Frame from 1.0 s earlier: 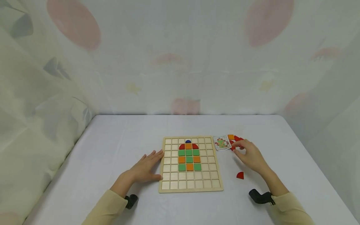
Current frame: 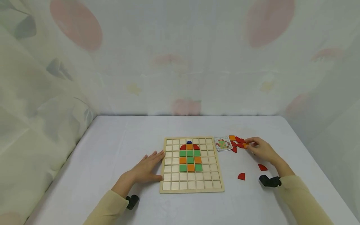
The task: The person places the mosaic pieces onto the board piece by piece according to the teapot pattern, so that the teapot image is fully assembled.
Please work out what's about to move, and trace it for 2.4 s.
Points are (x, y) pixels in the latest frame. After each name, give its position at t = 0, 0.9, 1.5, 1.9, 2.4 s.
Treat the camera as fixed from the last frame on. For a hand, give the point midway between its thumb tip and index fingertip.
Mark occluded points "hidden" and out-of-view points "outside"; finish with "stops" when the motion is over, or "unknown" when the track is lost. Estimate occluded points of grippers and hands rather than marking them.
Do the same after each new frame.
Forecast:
orange square tile: (246, 146) (247, 146) (246, 146) (239, 149) (220, 158)
right hand: (242, 145) (243, 147) (242, 148) (234, 152) (215, 160)

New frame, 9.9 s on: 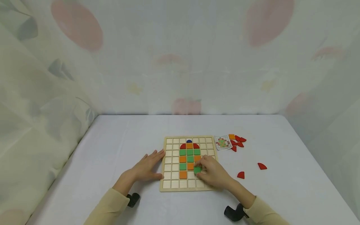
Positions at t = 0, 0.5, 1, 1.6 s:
green square tile: (197, 170) (192, 174) stops
right hand: (191, 172) (185, 176) (185, 176) (195, 166)

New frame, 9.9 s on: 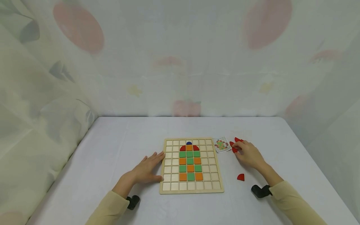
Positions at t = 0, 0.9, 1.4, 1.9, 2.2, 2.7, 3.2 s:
red quarter-circle tile: (235, 151) (237, 153) (237, 152) (237, 153) (237, 153) (233, 150) (218, 151)
right hand: (231, 151) (234, 153) (235, 155) (233, 155) (233, 155) (229, 152) (212, 153)

